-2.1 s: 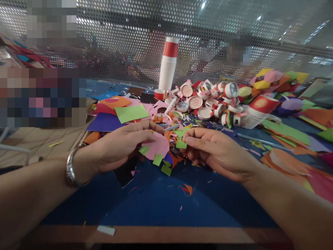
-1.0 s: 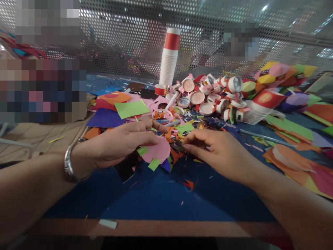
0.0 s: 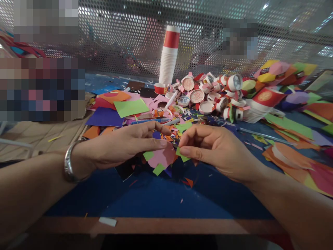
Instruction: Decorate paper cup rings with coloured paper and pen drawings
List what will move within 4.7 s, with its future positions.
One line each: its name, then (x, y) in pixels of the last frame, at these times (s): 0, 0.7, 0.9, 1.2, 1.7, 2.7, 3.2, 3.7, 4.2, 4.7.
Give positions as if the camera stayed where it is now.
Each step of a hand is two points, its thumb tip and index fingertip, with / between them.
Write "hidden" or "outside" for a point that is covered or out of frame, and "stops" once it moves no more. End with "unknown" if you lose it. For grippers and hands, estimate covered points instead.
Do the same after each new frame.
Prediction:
paper cup ring with pink disc and coloured tabs: (163, 155) (163, 156) (163, 157) (163, 154) (162, 150) (163, 146) (164, 147) (164, 145) (165, 146) (159, 152)
small green paper strip: (182, 155) (179, 161) (178, 161) (177, 157) (179, 156) (181, 150) (180, 150) (180, 148) (181, 148) (176, 154)
left hand: (171, 142)/(175, 135) (171, 146)/(175, 136) (170, 145)/(173, 135) (170, 144)/(173, 133) (168, 141)/(170, 130) (169, 139)/(166, 138) (168, 140)/(166, 138) (167, 139)/(165, 134) (168, 140)/(165, 137) (180, 149)/(174, 142)
right hand: (176, 155)/(180, 150) (171, 163)/(178, 157) (172, 164)/(178, 155) (175, 161)/(181, 152) (181, 160)/(184, 152) (182, 153)/(184, 150) (184, 157)/(181, 156) (182, 155)/(180, 152) (181, 156)/(183, 158) (180, 153)/(179, 156)

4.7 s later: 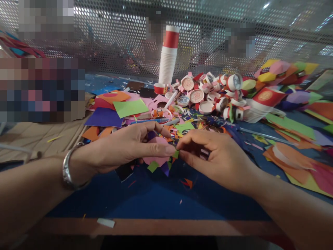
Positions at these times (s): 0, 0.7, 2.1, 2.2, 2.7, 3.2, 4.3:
left hand: (179, 149)/(173, 142) (175, 159)/(170, 140) (170, 145)/(169, 143) (171, 146)/(169, 145) (171, 150)/(170, 148) (172, 151)/(172, 149) (174, 152)/(168, 151)
right hand: (180, 153)/(179, 156) (179, 156)/(178, 160) (174, 157)/(174, 153) (175, 159)/(174, 154) (174, 162)/(180, 164) (173, 166)/(183, 168) (171, 166)/(180, 167)

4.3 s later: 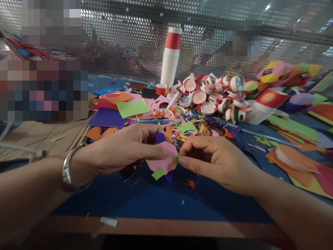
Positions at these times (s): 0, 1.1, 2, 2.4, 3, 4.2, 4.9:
paper cup ring with pink disc and coloured tabs: (163, 158) (162, 151) (158, 145) (158, 144) (160, 144) (163, 152) (164, 155)
left hand: (177, 152)/(171, 151) (179, 146)/(173, 144) (173, 149)/(170, 126) (174, 148)/(170, 124) (176, 149)/(173, 125) (179, 156)/(170, 140) (180, 161)/(170, 146)
right hand: (174, 166)/(183, 167) (173, 166)/(180, 161) (176, 160)/(180, 158) (176, 158)/(179, 157) (179, 158)/(182, 160) (176, 146)/(179, 144) (171, 150)/(179, 150)

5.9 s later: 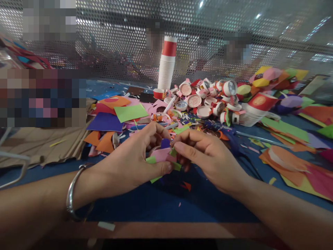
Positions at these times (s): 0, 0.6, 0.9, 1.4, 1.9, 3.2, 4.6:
paper cup ring with pink disc and coloured tabs: (163, 157) (170, 152) (171, 148) (171, 145) (168, 144) (170, 138) (173, 136)
left hand: (173, 164)/(170, 145) (161, 158)/(169, 159) (161, 148)/(172, 137) (173, 144)/(173, 131) (172, 146)/(166, 120) (168, 139)/(160, 120) (167, 130)/(163, 120)
right hand: (173, 144)/(173, 151) (180, 132)/(177, 141) (180, 134)/(180, 139) (182, 136)/(182, 136) (181, 135)/(182, 138) (184, 131)/(187, 137) (187, 131)/(188, 137)

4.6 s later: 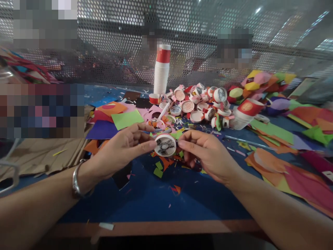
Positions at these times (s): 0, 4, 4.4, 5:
paper cup ring with pink disc and coloured tabs: (165, 146) (215, 122) stops
right hand: (177, 141)/(179, 147) (213, 110)/(216, 109) (212, 97)/(213, 96) (195, 119)/(193, 118)

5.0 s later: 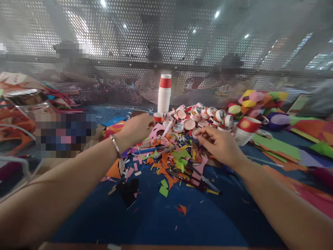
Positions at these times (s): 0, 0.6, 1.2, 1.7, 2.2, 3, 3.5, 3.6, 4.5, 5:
red and white paper cup: (165, 82) (165, 82) (167, 83) (164, 74) (173, 76) (177, 141) (157, 127) (156, 127) (160, 134) (167, 140)
dark scissors: (194, 180) (194, 180) (194, 180) (194, 180) (194, 180) (194, 180) (194, 180) (194, 180) (191, 164) (183, 154)
left hand: (151, 127)/(153, 128) (166, 88)/(165, 80) (166, 80)/(168, 74) (168, 65)/(165, 61) (167, 76)/(167, 76) (171, 141)/(161, 142) (151, 130)/(149, 134) (149, 130)/(147, 133) (159, 138)/(156, 138) (169, 147)/(164, 139)
right hand: (197, 137)/(195, 136) (197, 137)/(194, 138) (194, 141)/(192, 142) (192, 141)/(190, 143) (195, 139)/(192, 140) (192, 145)/(193, 145) (188, 164)/(192, 165) (189, 171)/(194, 172) (193, 169)/(197, 171) (183, 155)/(191, 160)

